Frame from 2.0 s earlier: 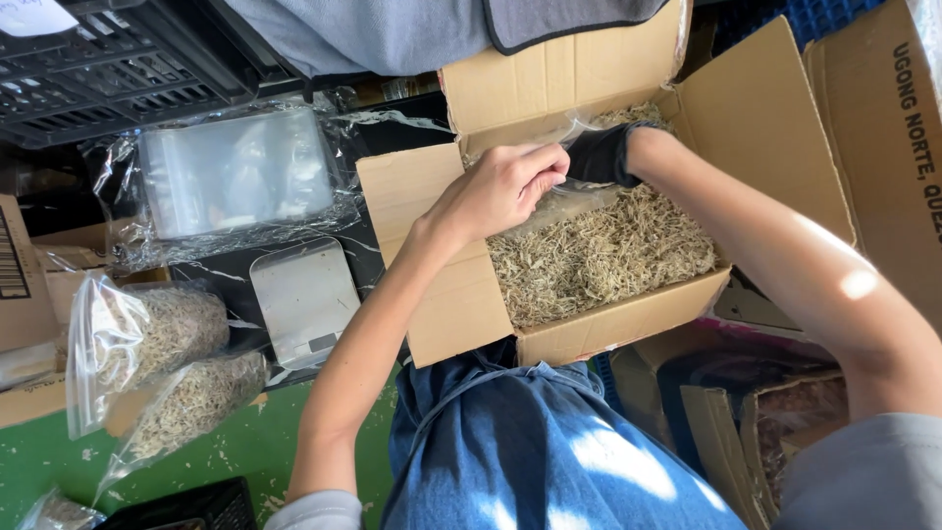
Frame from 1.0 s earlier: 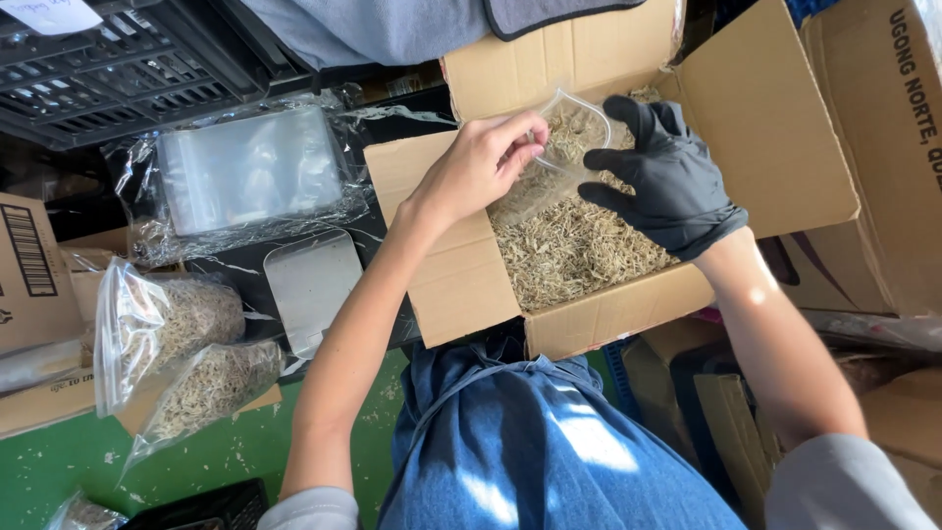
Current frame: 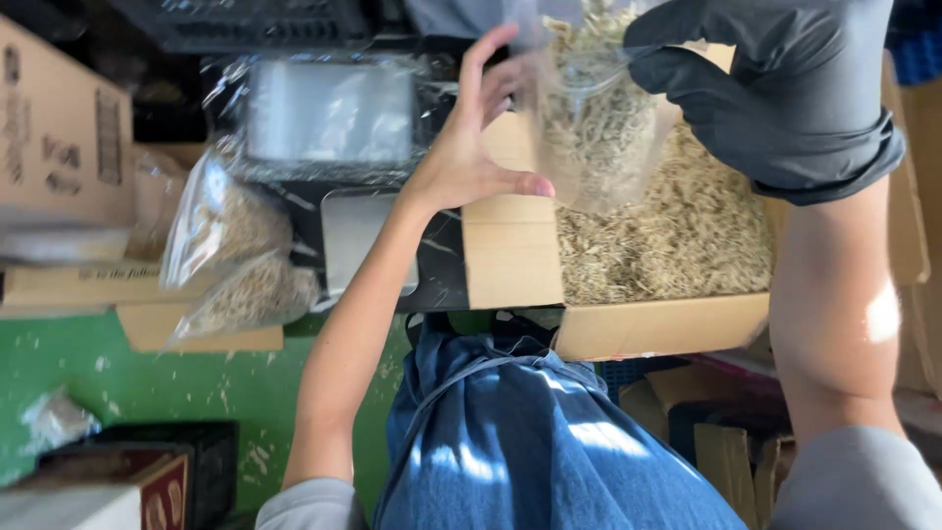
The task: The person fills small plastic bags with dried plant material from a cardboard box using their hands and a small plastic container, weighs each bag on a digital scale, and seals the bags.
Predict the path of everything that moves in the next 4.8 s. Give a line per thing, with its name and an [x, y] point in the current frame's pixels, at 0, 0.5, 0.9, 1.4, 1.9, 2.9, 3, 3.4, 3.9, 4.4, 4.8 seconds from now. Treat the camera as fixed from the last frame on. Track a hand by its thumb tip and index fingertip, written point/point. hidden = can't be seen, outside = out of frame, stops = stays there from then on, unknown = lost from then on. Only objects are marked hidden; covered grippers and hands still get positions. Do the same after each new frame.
clear zip bag of dried plant material: [592, 115] [340, 201] [350, 204] stops
pinch of dried plant strands: hidden hidden hidden hidden hidden [587, 254] [605, 236] [622, 207] hidden hidden hidden
left hand: [551, 191]/[505, 36] [378, 225]/[285, 184] [368, 248]/[259, 210] [256, 289]/[224, 273] [290, 280]/[293, 273] [491, 259]/[500, 256] [490, 257]/[497, 253] [498, 253]/[503, 248] [525, 262]/[530, 254] [571, 262]/[567, 252] [542, 234]/[542, 233]
right hand: [635, 45]/[646, 44] [371, 195]/[357, 190] [405, 180]/[347, 177] [512, 112]/[501, 125] [582, 283]/[577, 252] [600, 249]/[593, 232] [621, 230]/[616, 211] [637, 210]/[635, 188] [608, 257]/[606, 245] [614, 249]/[618, 243] [590, 260]/[589, 219]

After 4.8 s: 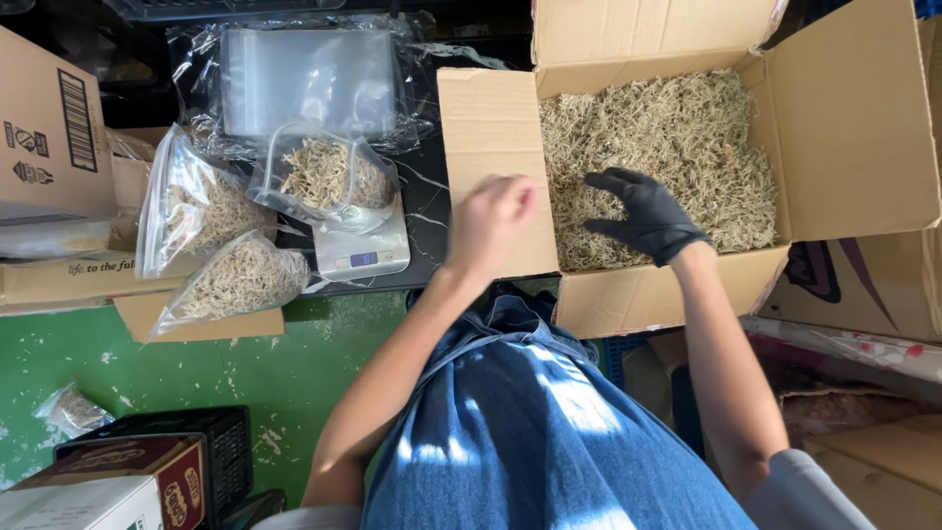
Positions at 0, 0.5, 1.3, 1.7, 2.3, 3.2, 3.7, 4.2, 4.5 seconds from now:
pinch of dried plant strands: hidden hidden [597, 139] [317, 159] hidden hidden hidden hidden hidden
pinch of dried plant strands: hidden hidden hidden hidden hidden hidden [563, 161] [329, 140] [308, 162]
left hand: [532, 200]/[532, 199] [433, 219]/[432, 210] [430, 163]/[473, 137] [401, 164]/[442, 138] [420, 182]/[457, 160] [509, 189]/[535, 180] [464, 182]/[499, 164] [445, 153]/[475, 138] [429, 166]/[464, 146]
right hand: [584, 225]/[582, 182] [599, 209]/[589, 189] [598, 151]/[592, 134] [341, 134]/[303, 152] [328, 109]/[306, 119] [573, 174]/[559, 152] [565, 156]/[557, 125] [342, 125]/[309, 114] [321, 152]/[289, 147]

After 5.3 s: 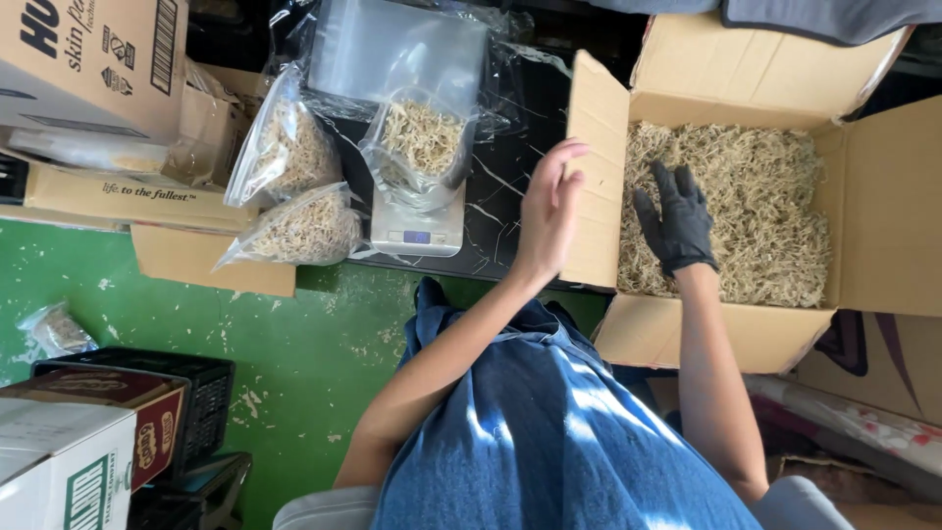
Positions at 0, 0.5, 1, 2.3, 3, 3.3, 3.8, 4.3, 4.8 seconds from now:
pinch of dried plant strands: hidden hidden hidden hidden hidden hidden [665, 203] [518, 116] hidden
left hand: [581, 171]/[593, 151] [618, 195]/[629, 179] [594, 173]/[617, 158] [507, 168]/[528, 153] [513, 153]/[542, 128] [569, 162]/[602, 140] [565, 166]/[598, 148] [520, 164]/[550, 151] [496, 169]/[527, 154]
right hand: [630, 201]/[648, 164] [629, 234]/[628, 213] [686, 204]/[694, 182] [429, 128]/[411, 133] [640, 182]/[654, 144] [621, 223]/[621, 213] [672, 199]/[670, 177] [526, 107]/[516, 92] [448, 77]/[431, 67]

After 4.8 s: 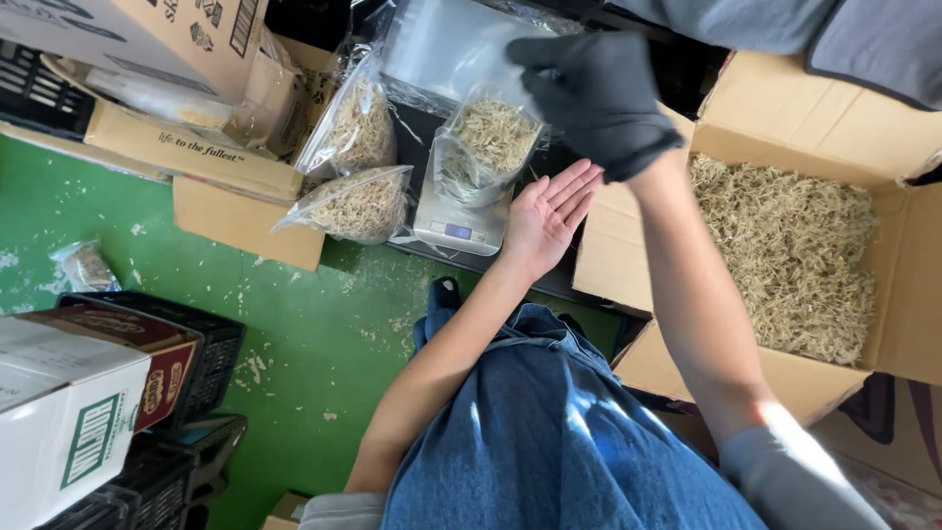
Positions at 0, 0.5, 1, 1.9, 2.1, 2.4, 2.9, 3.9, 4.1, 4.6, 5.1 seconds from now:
clear zip bag of dried plant material: [486, 146] [486, 146] [486, 146] [486, 146] [486, 146] [486, 146] [486, 146] [486, 146] [476, 154] [474, 162] [502, 145]
left hand: [549, 177]/[581, 167] [608, 176]/[646, 165] [645, 193]/[683, 191] [569, 183]/[586, 176] [555, 179]/[576, 172] [590, 180]/[626, 170] [649, 198]/[690, 193] [487, 172]/[492, 143] [445, 145]/[440, 131] [455, 149]/[447, 145] [474, 135]/[480, 142]
right hand: [528, 80]/[513, 68] [673, 197]/[688, 165] [669, 253]/[671, 242] [528, 106]/[519, 89] [538, 92]/[523, 85] [701, 151]/[698, 136] [679, 244]/[683, 227] [560, 113]/[561, 136] [503, 121]/[505, 143] [495, 157]/[500, 162] [523, 123]/[514, 106]

